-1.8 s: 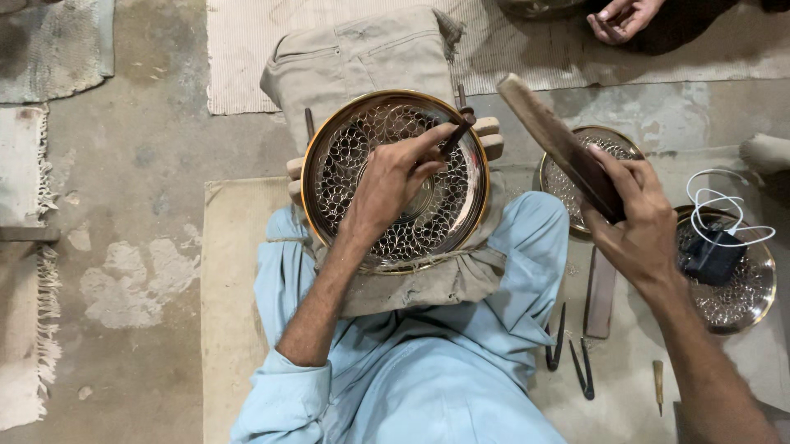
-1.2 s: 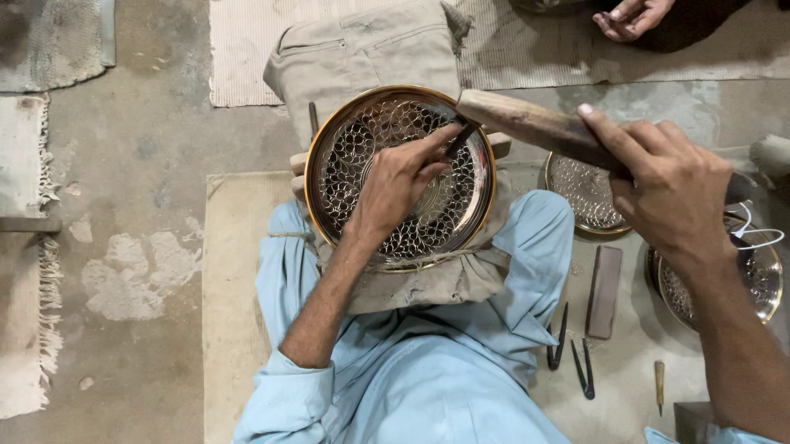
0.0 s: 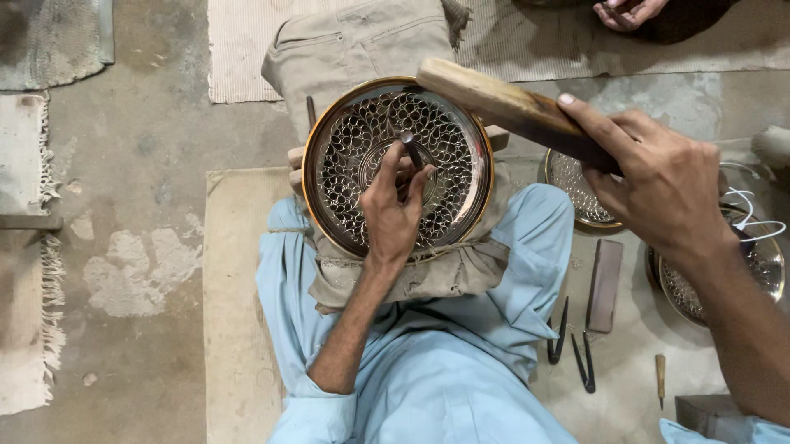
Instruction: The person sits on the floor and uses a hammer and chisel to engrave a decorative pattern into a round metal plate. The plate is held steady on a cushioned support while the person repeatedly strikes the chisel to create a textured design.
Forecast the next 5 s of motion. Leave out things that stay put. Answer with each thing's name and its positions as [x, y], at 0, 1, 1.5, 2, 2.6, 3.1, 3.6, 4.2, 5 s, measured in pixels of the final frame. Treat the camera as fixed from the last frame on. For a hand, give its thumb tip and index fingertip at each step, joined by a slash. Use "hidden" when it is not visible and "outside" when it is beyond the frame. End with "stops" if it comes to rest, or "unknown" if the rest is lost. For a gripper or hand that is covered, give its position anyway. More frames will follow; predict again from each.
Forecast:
dark metal chisel: [415, 155] [438, 144] [453, 149] [459, 154] [463, 159] [464, 163] [467, 164] [465, 167] [467, 173]
flat wooden mallet stick: [555, 123] [544, 112] [565, 115] [582, 114] [551, 157] [555, 159] [552, 163] [607, 137] [546, 179]
left hand: [425, 168]/[407, 138] [436, 168]/[436, 135] [443, 173]/[450, 135] [446, 179]/[458, 141] [449, 180]/[462, 142] [447, 185]/[465, 145] [447, 185]/[467, 144] [446, 188]/[466, 150] [443, 190]/[469, 155]
right hand: [585, 168]/[573, 105] [589, 141]/[576, 79] [595, 158]/[599, 97] [594, 175]/[607, 112] [593, 191]/[583, 147] [599, 192]/[590, 147] [594, 192]/[588, 157] [570, 191]/[591, 160] [581, 200]/[581, 171]

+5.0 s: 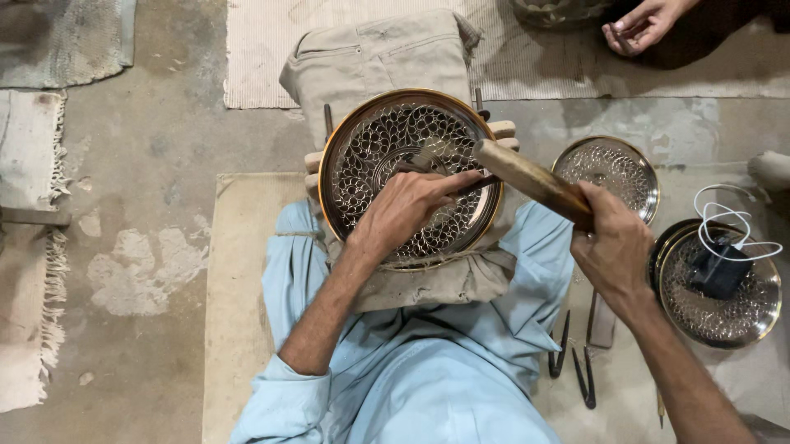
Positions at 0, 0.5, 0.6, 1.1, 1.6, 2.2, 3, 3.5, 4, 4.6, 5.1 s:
dark metal chisel: [473, 186] [473, 185] [470, 181] [432, 179] [305, 234] [362, 231] [314, 178] [327, 194] [288, 181] [306, 137] [430, 112]
flat wooden mallet stick: [553, 192] [557, 190] [597, 187] [569, 201] [530, 315] [523, 325] [523, 325] [523, 325] [523, 325] [523, 325] [516, 313]
round engraved metal plate with gold rim: [411, 180] [411, 180] [411, 180] [411, 180] [411, 180] [434, 167] [413, 152] [421, 158] [425, 166] [415, 163] [415, 163]
left hand: [449, 202]/[475, 169] [451, 203]/[473, 166] [450, 201]/[472, 165] [426, 195]/[432, 157] [324, 229]/[322, 224] [383, 229]/[374, 233] [329, 165]/[326, 164] [343, 186]/[339, 193] [304, 172]/[296, 163] [335, 151]/[302, 115] [434, 141]/[426, 76]
right hand: [580, 216]/[580, 189] [582, 214]/[579, 188] [579, 207]/[602, 184] [573, 245]/[579, 212] [535, 293]/[542, 280] [516, 91]/[513, 85] [512, 157]/[517, 168] [525, 148]/[528, 163] [522, 162]/[525, 173] [557, 228]/[561, 204] [507, 321]/[525, 292]

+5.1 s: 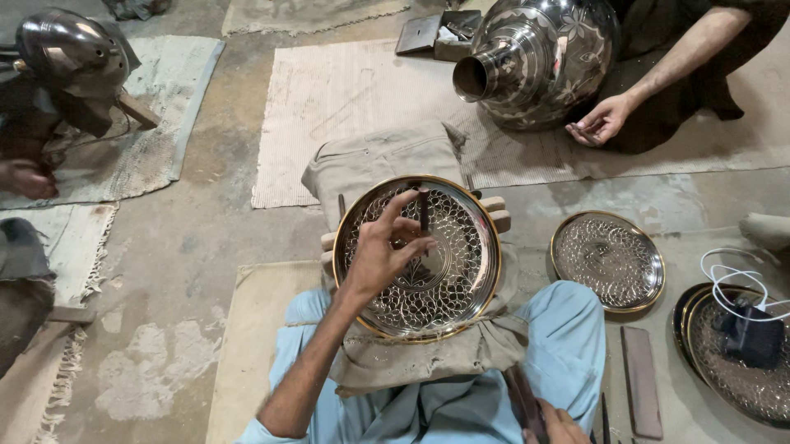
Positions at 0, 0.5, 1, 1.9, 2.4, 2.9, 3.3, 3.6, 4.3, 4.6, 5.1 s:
dark metal chisel: [423, 218] [453, 226] [463, 235] [465, 234] [459, 231] [444, 225] [434, 222] [422, 226] [407, 243] [406, 251] [408, 242]
flat wooden mallet stick: [525, 407] [610, 311] [548, 242] [558, 224] [554, 209] [530, 198] [523, 203] [504, 191] [474, 195] [473, 193] [492, 195]
left hand: [429, 241]/[419, 193] [442, 250]/[456, 215] [449, 256]/[474, 220] [447, 253]/[467, 220] [447, 249]/[462, 216] [438, 245]/[444, 213] [429, 241]/[433, 211] [425, 245]/[419, 216] [420, 250]/[404, 228] stops
right hand: [523, 423]/[537, 389] [575, 353]/[601, 336] [551, 300]/[571, 255] [567, 273]/[590, 223] [571, 261]/[591, 205] [574, 251]/[575, 193] [577, 228]/[542, 186] [554, 210]/[524, 171] [523, 197]/[470, 175] [515, 199]/[462, 183] [546, 197]/[486, 175]

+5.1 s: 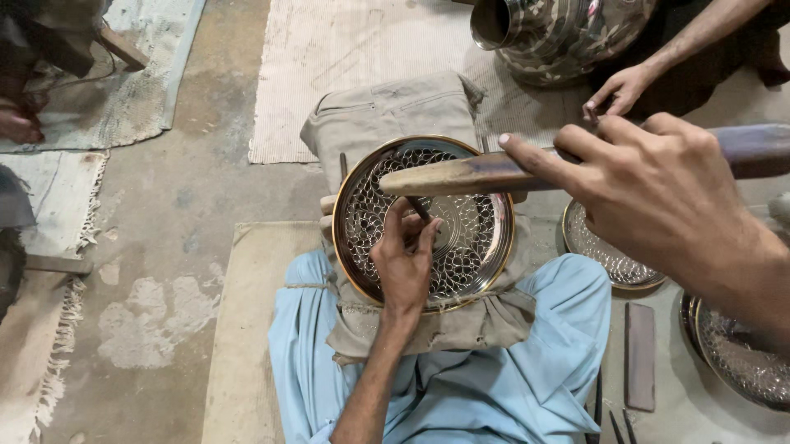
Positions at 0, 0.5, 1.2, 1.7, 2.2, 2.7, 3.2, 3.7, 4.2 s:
dark metal chisel: [420, 210] [414, 212] [430, 198] [458, 198] [482, 210] stops
flat wooden mallet stick: [580, 164] [517, 149] [553, 149] [554, 165] [585, 202] [563, 246] [582, 210] [566, 208] [569, 225]
left hand: [434, 223]/[414, 201] [433, 225]/[408, 198] [440, 216]/[427, 187] [452, 219]/[457, 189] [465, 232]/[485, 197] [465, 227]/[492, 198] [463, 233]/[488, 194] stops
right hand: [582, 165]/[515, 138] [561, 174]/[516, 106] [570, 155]/[541, 116] [595, 187]/[575, 135] [591, 238]/[610, 201] [574, 281]/[585, 249] [584, 258]/[603, 219] [598, 248]/[598, 209] [592, 271]/[595, 233]

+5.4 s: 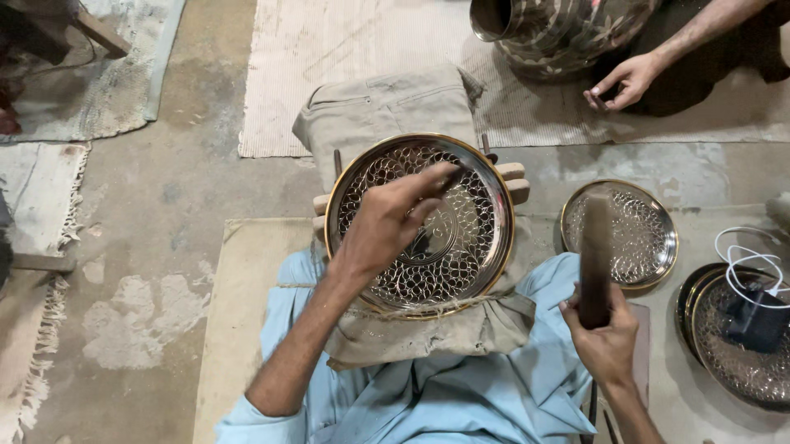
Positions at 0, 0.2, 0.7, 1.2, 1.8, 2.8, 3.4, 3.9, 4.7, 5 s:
dark metal chisel: [442, 183] [386, 165] [373, 179] [371, 180] [373, 180] [396, 175] [415, 174] [429, 188] [457, 220] [446, 232]
flat wooden mallet stick: [595, 265] [615, 300] [583, 181] [487, 121] [493, 106] [507, 129] [529, 97] [579, 124] [612, 238] [537, 251]
left hand: [441, 203]/[453, 166] [397, 194]/[381, 155] [393, 193]/[365, 162] [391, 194]/[357, 160] [393, 195]/[363, 162] [400, 199]/[388, 161] [407, 203]/[409, 162] [415, 213]/[426, 169] [420, 224]/[457, 207] [414, 222]/[461, 215]
right hand: [564, 304]/[579, 288] [551, 314]/[566, 305] [589, 249]/[608, 192] [542, 161]/[502, 88] [500, 111]/[443, 82] [539, 148]/[493, 96] [547, 165]/[544, 91] [557, 204]/[566, 156] [555, 259]/[574, 239] [560, 266]/[562, 251]

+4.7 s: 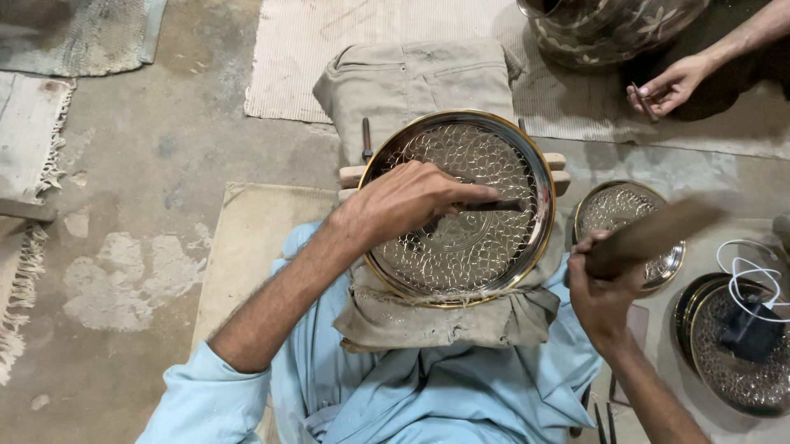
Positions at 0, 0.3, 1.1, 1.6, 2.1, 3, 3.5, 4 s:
dark metal chisel: [491, 206] [482, 217] [492, 212] [494, 219] [479, 190] [428, 152] [404, 156] [415, 147]
flat wooden mallet stick: [642, 239] [553, 245] [585, 245] [573, 248] [568, 216] [581, 105] [573, 94] [560, 72]
left hand: [452, 206]/[493, 192] [448, 204]/[499, 201] [453, 198]/[500, 196] [451, 200]/[497, 199] [445, 201]/[484, 168] [423, 175]/[423, 137] [421, 169]/[395, 141] [430, 166]/[405, 131]
right hand: [581, 254]/[603, 237] [573, 262]/[580, 248] [575, 265]/[594, 252] [578, 262]/[590, 244] [590, 245]/[596, 216] [608, 135]/[576, 71] [577, 118]/[528, 66] [610, 109]/[571, 21]

